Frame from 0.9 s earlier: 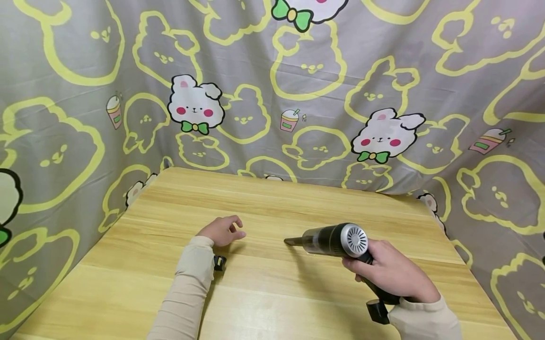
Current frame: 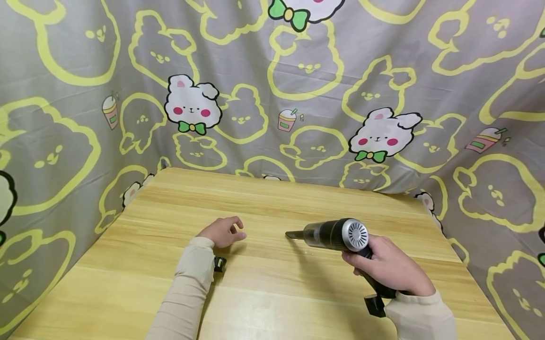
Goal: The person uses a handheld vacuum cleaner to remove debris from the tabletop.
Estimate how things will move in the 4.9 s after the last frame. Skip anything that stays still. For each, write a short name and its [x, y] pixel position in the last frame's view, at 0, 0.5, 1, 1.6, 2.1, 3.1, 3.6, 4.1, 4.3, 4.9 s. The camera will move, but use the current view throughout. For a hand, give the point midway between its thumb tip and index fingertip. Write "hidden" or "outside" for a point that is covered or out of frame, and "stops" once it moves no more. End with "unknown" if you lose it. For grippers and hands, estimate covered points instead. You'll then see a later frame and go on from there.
black handheld vacuum cleaner: [336, 235] [337, 234] [341, 234] [347, 233] [349, 233] [348, 236] [347, 237] [350, 237] stops
left hand: [244, 234] [249, 237] [253, 240] [254, 239] [253, 239] [243, 233] [240, 232] [242, 232] [243, 233] [250, 236]
right hand: [344, 254] [345, 254] [348, 253] [354, 253] [357, 254] [357, 257] [356, 258] [358, 256] [360, 256] [362, 254]

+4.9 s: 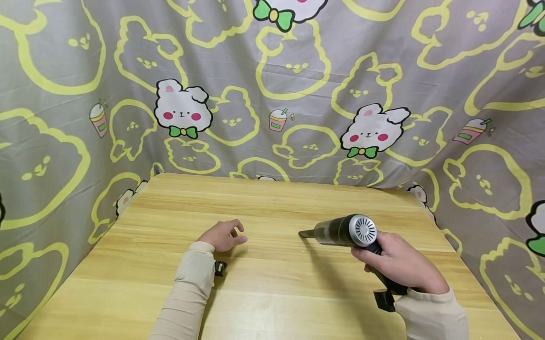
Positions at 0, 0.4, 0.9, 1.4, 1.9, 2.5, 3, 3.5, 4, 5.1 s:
black handheld vacuum cleaner: [345, 231] [346, 229] [348, 228] [350, 228] [352, 228] [359, 228] [363, 228] [362, 230] [355, 231] [346, 231]
left hand: [245, 238] [246, 239] [245, 238] [245, 238] [246, 238] [252, 242] [256, 245] [248, 238] [238, 233] [230, 227]
right hand: [354, 250] [354, 249] [357, 248] [360, 248] [361, 246] [367, 246] [372, 247] [370, 249] [366, 250] [355, 248]

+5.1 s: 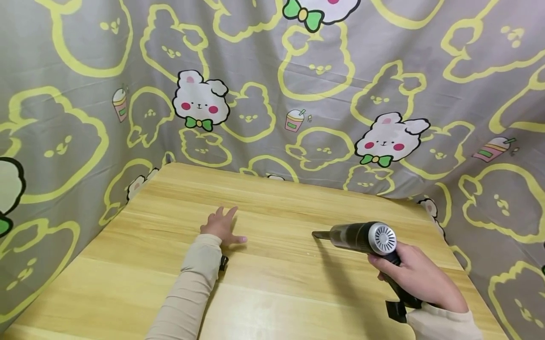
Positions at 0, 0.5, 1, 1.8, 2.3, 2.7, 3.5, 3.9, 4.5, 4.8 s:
black handheld vacuum cleaner: [362, 238] [363, 237] [363, 237] [359, 239] [360, 240] [361, 245] [371, 250] [371, 248] [376, 220] [385, 215]
left hand: [240, 224] [240, 239] [241, 237] [240, 236] [241, 236] [241, 236] [242, 237] [243, 238] stops
right hand: [370, 255] [371, 254] [370, 255] [367, 259] [368, 261] [372, 268] [385, 274] [386, 275] [374, 237] [374, 229]

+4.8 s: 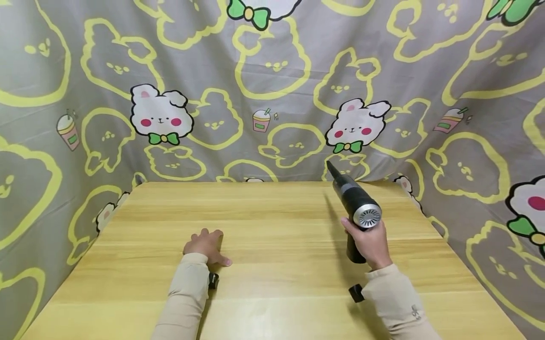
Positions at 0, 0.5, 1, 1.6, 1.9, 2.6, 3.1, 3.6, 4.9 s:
black handheld vacuum cleaner: [357, 203] [348, 210] [336, 208] [333, 206] [332, 206] [330, 210] [340, 212] [339, 213] [327, 243]
right hand: [348, 219] [343, 224] [330, 222] [326, 218] [325, 217] [325, 218] [335, 223] [335, 226] [337, 258]

